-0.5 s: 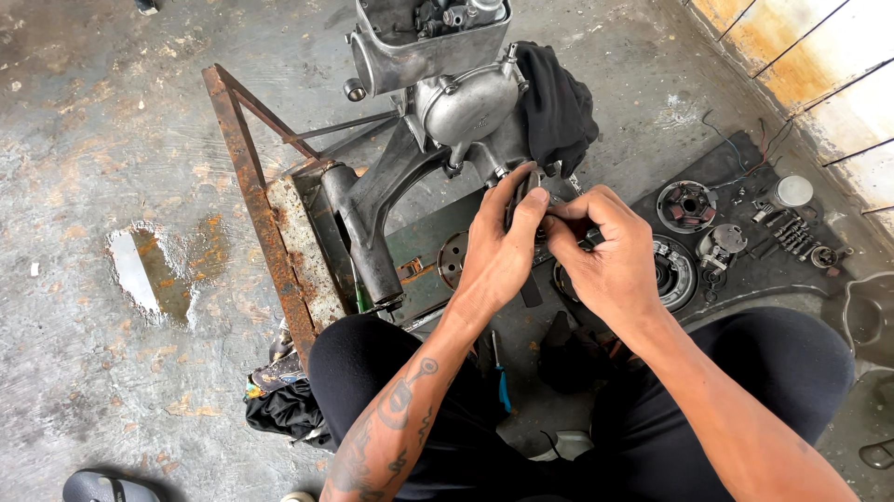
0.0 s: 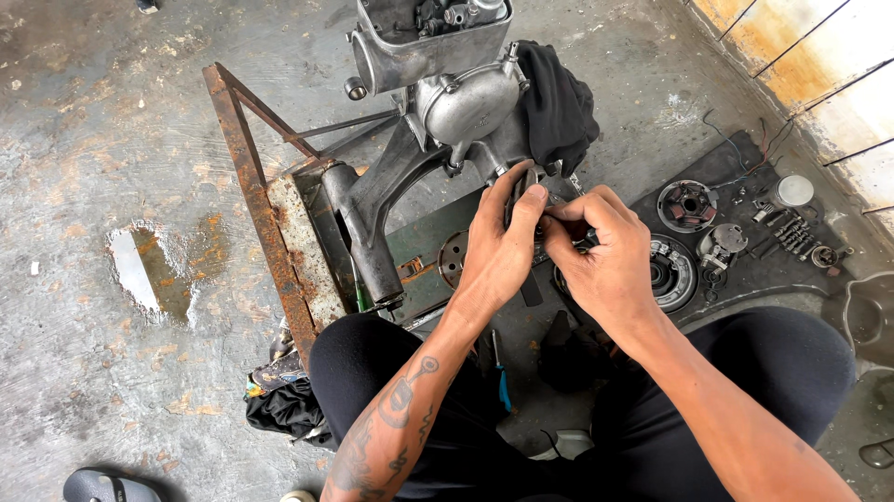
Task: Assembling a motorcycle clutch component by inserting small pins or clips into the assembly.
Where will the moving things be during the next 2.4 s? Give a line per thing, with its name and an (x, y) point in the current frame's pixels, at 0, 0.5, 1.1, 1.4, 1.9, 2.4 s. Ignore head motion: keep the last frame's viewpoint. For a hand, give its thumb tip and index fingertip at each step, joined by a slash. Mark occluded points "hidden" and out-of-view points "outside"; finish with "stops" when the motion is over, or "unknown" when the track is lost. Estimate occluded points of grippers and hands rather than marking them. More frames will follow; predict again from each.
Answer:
left hand: (537, 187)/(528, 160) (554, 202)/(538, 156) (534, 180)/(539, 154) (532, 183)/(529, 155) (537, 184)/(532, 156) (548, 190)/(545, 159)

